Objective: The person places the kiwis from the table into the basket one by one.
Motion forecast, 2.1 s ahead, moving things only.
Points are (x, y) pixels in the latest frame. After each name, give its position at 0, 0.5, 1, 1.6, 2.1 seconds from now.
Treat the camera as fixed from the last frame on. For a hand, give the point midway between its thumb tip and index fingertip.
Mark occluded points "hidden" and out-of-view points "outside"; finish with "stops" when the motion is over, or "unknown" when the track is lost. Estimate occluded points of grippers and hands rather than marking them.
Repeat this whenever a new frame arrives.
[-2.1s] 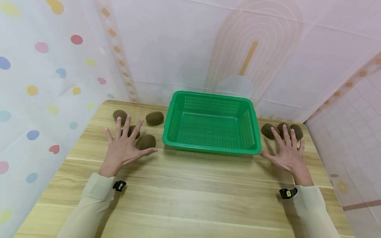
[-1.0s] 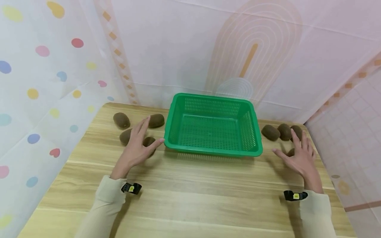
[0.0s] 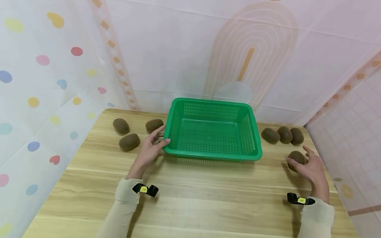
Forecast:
brown kiwi: (296, 159) (295, 159) (290, 156) (286, 151) (281, 145)
right hand: (286, 151) (284, 156) (279, 153) (274, 148) (271, 144)

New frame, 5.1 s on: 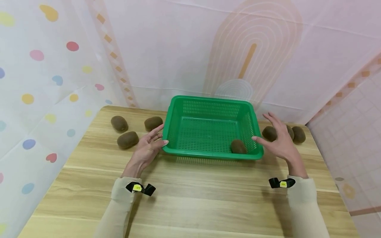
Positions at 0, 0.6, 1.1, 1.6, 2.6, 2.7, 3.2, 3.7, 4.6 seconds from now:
brown kiwi: (270, 134) (270, 134) (270, 134) (271, 133) (270, 133) (270, 133) (271, 131) (273, 127) (266, 122)
right hand: (249, 126) (260, 121) (261, 124) (259, 128) (260, 131) (260, 131) (261, 128) (262, 124) (255, 120)

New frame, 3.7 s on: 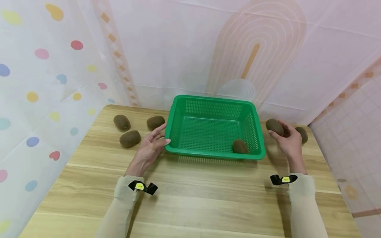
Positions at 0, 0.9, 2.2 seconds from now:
brown kiwi: (275, 127) (268, 123) (235, 122)
right hand: (264, 124) (257, 120) (242, 125)

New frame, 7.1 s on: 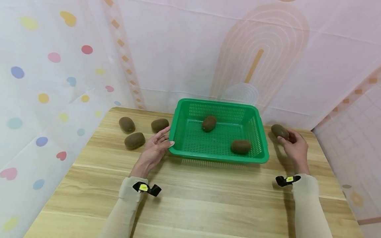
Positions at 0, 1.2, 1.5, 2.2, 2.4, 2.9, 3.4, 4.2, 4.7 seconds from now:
brown kiwi: (280, 132) (270, 123) (268, 121) (258, 125) (235, 127) stops
right hand: (272, 132) (264, 124) (261, 123) (251, 127) (248, 129) (251, 128) (257, 125) (268, 126) (275, 126)

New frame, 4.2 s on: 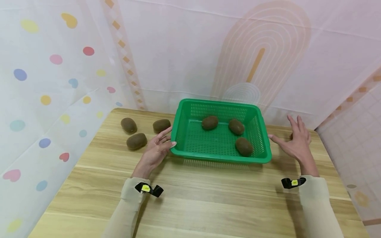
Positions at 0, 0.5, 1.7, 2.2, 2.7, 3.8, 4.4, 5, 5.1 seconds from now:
brown kiwi: (301, 139) (301, 139) (298, 137) (298, 137) (295, 132) (288, 126) (280, 124) (270, 122) (269, 122)
right hand: (270, 125) (277, 126) (288, 133) (288, 133) (284, 129) (276, 123) (268, 121) (258, 119) (256, 119)

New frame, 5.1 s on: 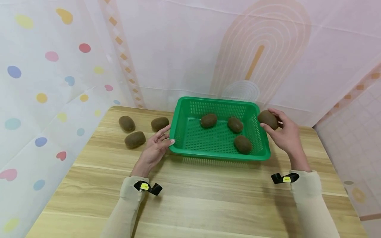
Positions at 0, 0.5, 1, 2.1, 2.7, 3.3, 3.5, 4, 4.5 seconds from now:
brown kiwi: (268, 120) (260, 121) (242, 132) stops
left hand: (164, 133) (165, 133) (165, 133) (165, 132) (164, 132) (164, 132) (164, 132) (161, 130) (152, 130)
right hand: (255, 117) (247, 118) (246, 119) (258, 125) (259, 131) (256, 136) stops

